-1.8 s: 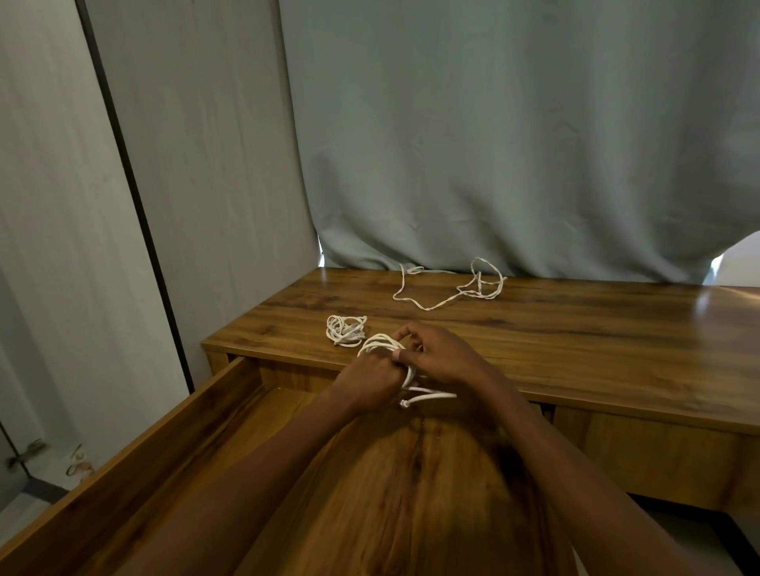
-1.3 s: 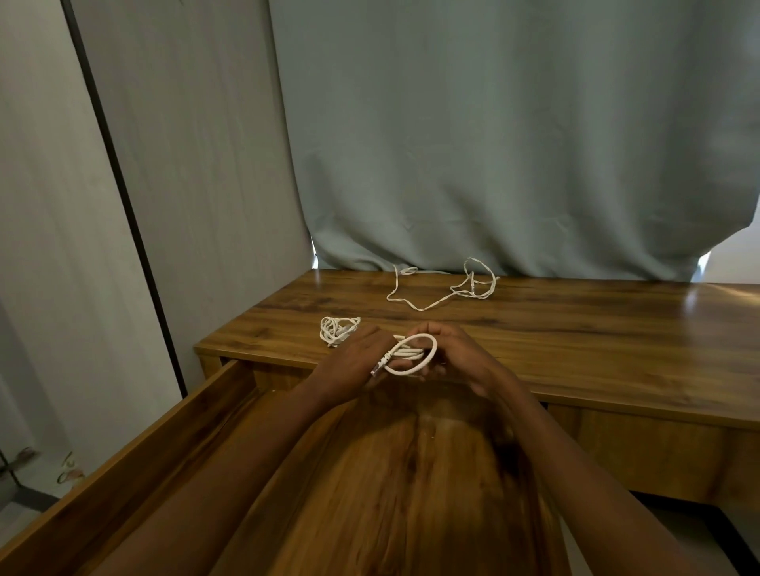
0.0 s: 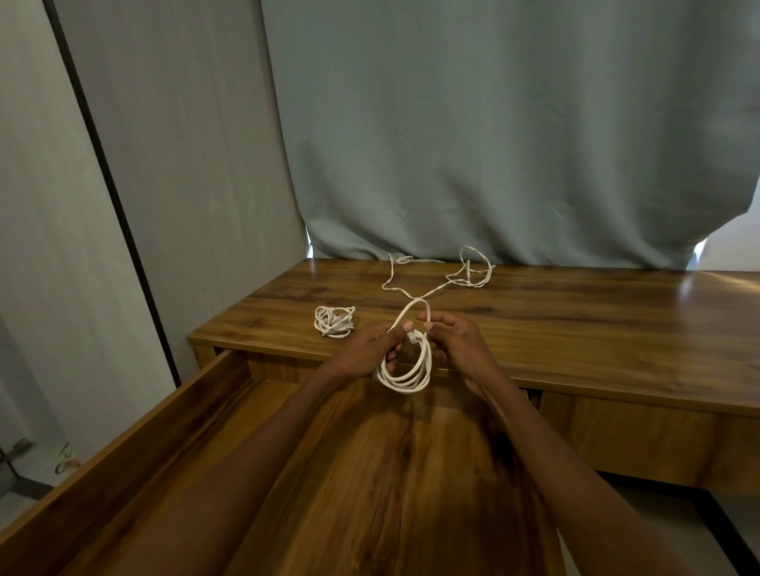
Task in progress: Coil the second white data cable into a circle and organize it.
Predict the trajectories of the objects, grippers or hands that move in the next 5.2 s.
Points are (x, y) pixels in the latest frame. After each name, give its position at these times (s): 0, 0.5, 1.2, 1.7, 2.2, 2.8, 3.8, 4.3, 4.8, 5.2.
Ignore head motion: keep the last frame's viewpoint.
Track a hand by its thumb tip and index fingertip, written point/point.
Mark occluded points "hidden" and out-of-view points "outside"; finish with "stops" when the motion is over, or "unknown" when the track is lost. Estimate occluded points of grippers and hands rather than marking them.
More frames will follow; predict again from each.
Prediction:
white data cable: (405, 360) (412, 351) (407, 355) (351, 365) (358, 365) (352, 354) (372, 367) (373, 380) (347, 366) (359, 361)
left hand: (412, 323)/(398, 353) (413, 317)/(413, 341) (407, 323)/(403, 350) (354, 346)/(356, 339) (356, 343)/(362, 340) (340, 333)/(338, 330) (369, 353)/(367, 338) (366, 360)/(378, 337) (339, 341)/(345, 333) (348, 346)/(355, 324)
right hand: (425, 325)/(417, 315) (411, 345)/(423, 299) (437, 302)/(434, 298) (380, 310)/(376, 300) (367, 335)/(363, 335) (347, 354)/(345, 318) (409, 317)/(394, 327) (377, 340)/(371, 345) (352, 373)/(342, 343) (364, 365)/(356, 331)

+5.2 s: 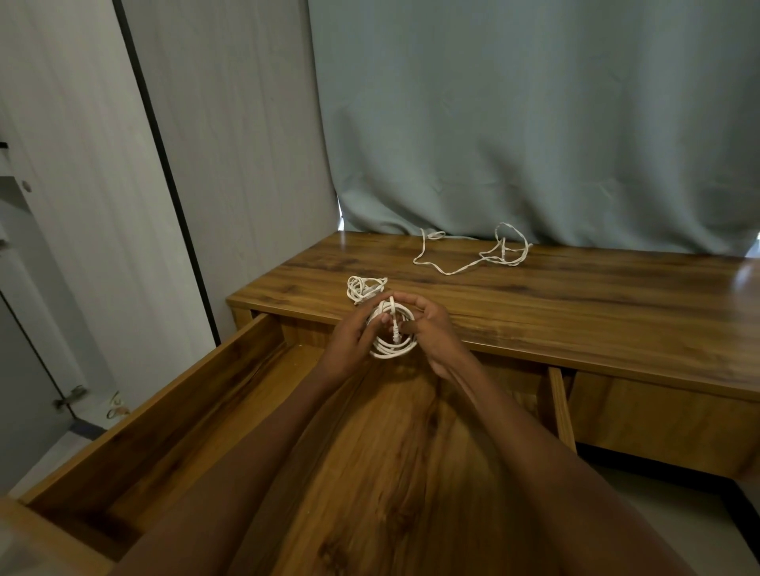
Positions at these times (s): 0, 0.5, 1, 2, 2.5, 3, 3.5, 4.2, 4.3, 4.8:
white data cable: (392, 329) (395, 333) (388, 334) (402, 340) (388, 344) (387, 332) (384, 327) (403, 338) (401, 337) (393, 339)
left hand: (382, 313)/(390, 292) (389, 324)/(396, 295) (380, 319)/(386, 304) (400, 324)/(395, 304) (384, 314)/(381, 316) (381, 314)/(377, 304) (368, 311)/(375, 301) (401, 333)/(392, 307) (397, 332)/(392, 307) (387, 314)/(386, 310)
right hand: (397, 333)/(390, 300) (393, 328)/(387, 302) (395, 312)/(391, 302) (412, 307)/(416, 303) (392, 331)/(380, 327) (386, 319)/(386, 307) (380, 326)/(380, 296) (413, 307)/(404, 313) (411, 311)/(404, 312) (404, 303)/(406, 303)

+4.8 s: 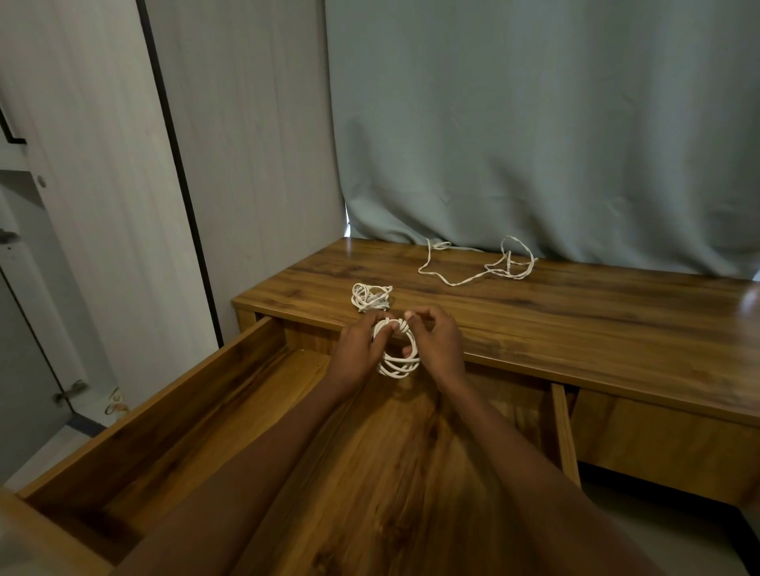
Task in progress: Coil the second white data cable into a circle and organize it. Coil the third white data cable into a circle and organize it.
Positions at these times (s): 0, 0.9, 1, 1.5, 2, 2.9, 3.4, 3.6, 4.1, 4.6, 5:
white data cable: (397, 348) (390, 345) (394, 343) (403, 335) (419, 325) (409, 309) (411, 300) (406, 305) stops
twisted white data cable: (490, 265) (490, 265) (490, 265) (490, 265) (490, 265) (490, 265) (490, 265) (490, 265) (490, 265) (496, 260) (525, 291)
left hand: (392, 323)/(391, 319) (382, 325)/(382, 316) (386, 326)/(386, 313) (391, 316)/(389, 314) (403, 310)/(407, 311) (380, 300)/(387, 309) (427, 291)/(433, 291) (466, 294)/(467, 282) (471, 290)/(464, 281) (483, 264)/(482, 263) (511, 294)/(503, 291)
right hand: (409, 313)/(411, 313) (393, 331)/(394, 316) (400, 327)/(400, 310) (400, 337)/(405, 313) (427, 311)/(429, 298) (402, 321)/(421, 295) (467, 297)/(467, 292) (495, 305)/(499, 297) (504, 307)/(499, 298) (525, 290)/(530, 260) (543, 287)/(529, 269)

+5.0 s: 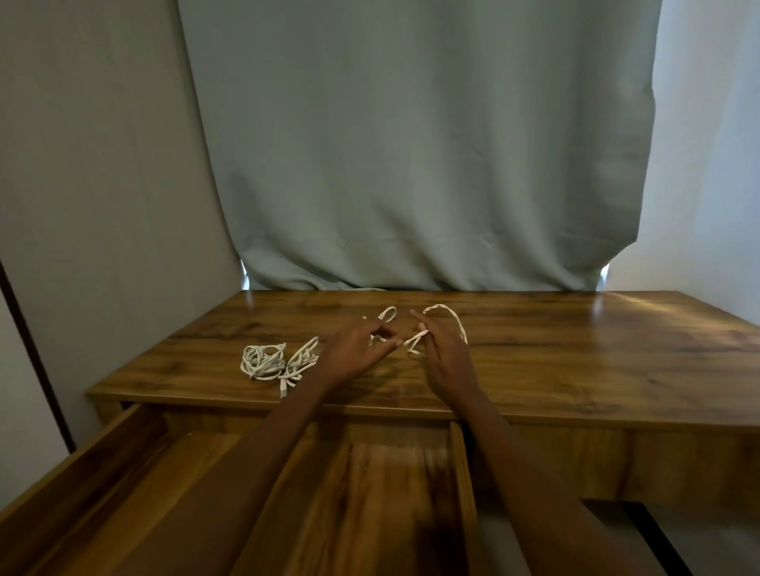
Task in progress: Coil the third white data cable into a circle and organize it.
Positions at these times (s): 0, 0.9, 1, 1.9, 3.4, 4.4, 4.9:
twisted white data cable: (416, 333) (443, 318) (431, 310) (392, 343) (384, 398) (402, 385) (401, 405)
left hand: (399, 341)/(394, 337) (385, 310)/(396, 305) (376, 298)/(387, 292) (307, 386)/(309, 378) (176, 353)/(212, 339) (243, 366)/(213, 410) (231, 342)/(239, 352)
right hand: (427, 330)/(413, 313) (485, 337)/(505, 290) (454, 333)/(454, 297) (332, 358)/(322, 348) (253, 432)/(258, 428) (282, 394)/(299, 387) (299, 409)/(313, 405)

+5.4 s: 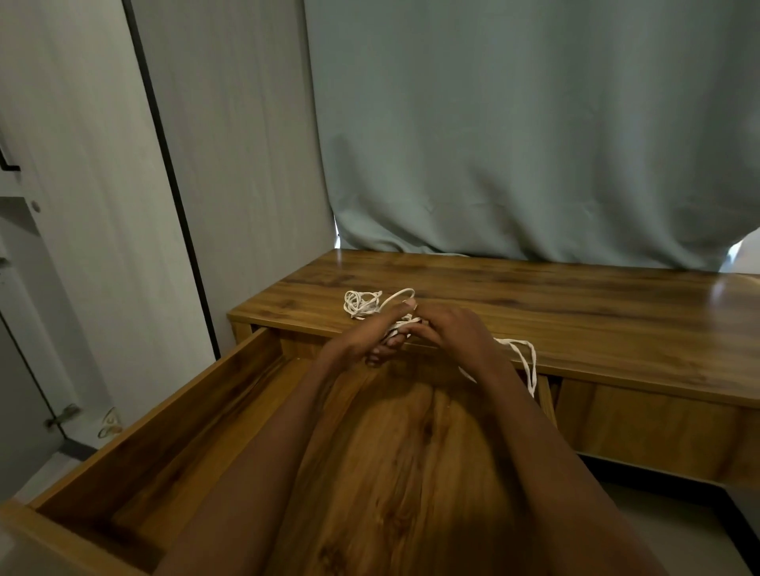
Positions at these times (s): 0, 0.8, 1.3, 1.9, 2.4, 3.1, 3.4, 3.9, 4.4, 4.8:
twisted white data cable: (493, 344) (423, 335) (427, 325) (470, 349) (424, 331) (418, 320) (436, 324) (427, 332) (409, 315) (413, 303)
left hand: (414, 303)/(392, 344) (361, 248)/(363, 265) (415, 288)/(409, 324) (465, 337)/(431, 351) (373, 258)/(376, 281) (418, 300)/(416, 330) (420, 337)/(411, 359) (421, 347)/(404, 361) (395, 303)/(379, 321) (376, 276)/(359, 305)
right hand: (404, 325)/(405, 316) (418, 340)/(417, 345) (441, 316)/(425, 310) (456, 285)/(456, 285) (430, 339)/(419, 340) (425, 342)/(427, 360) (444, 315)/(446, 347) (498, 280)/(459, 276) (426, 337)/(413, 326) (448, 314)/(433, 301)

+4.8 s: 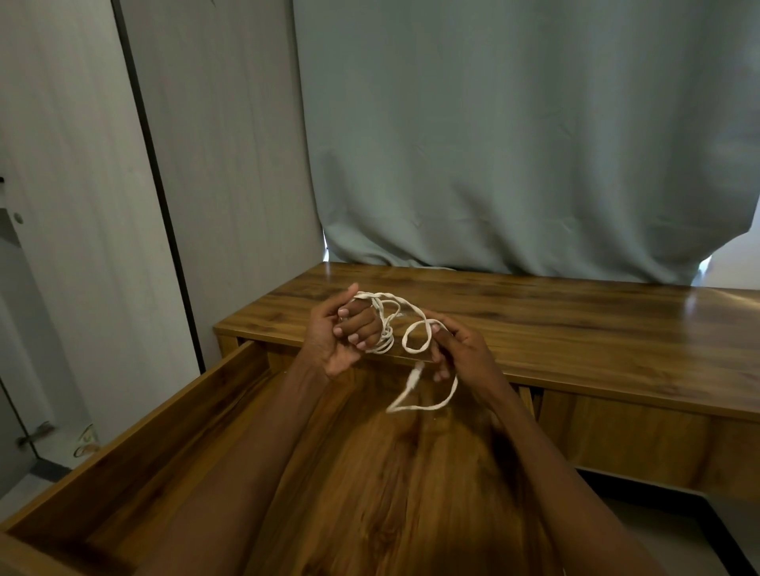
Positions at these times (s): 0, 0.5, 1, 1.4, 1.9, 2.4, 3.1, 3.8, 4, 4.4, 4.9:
twisted white data cable: (398, 315) (379, 302) (298, 296) (310, 321) (364, 349) (361, 303) (394, 353) (381, 344) (378, 335) (365, 316) (390, 347)
left hand: (362, 289)/(345, 317) (342, 274)/(366, 268) (265, 270)/(280, 265) (328, 306)/(344, 317) (382, 326)/(361, 353) (347, 271)/(358, 273) (393, 328)/(400, 359) (400, 336)/(380, 356) (392, 323)/(375, 344) (385, 316)/(375, 342) (412, 369)/(402, 362)
right hand: (432, 325)/(417, 313) (402, 372)/(386, 368) (388, 390)/(373, 374) (380, 378)/(380, 385) (421, 317)/(416, 322) (364, 380)/(362, 377) (416, 326)/(395, 338) (469, 304)/(456, 301) (472, 309)/(447, 296) (446, 328)/(432, 318) (408, 333)/(414, 323)

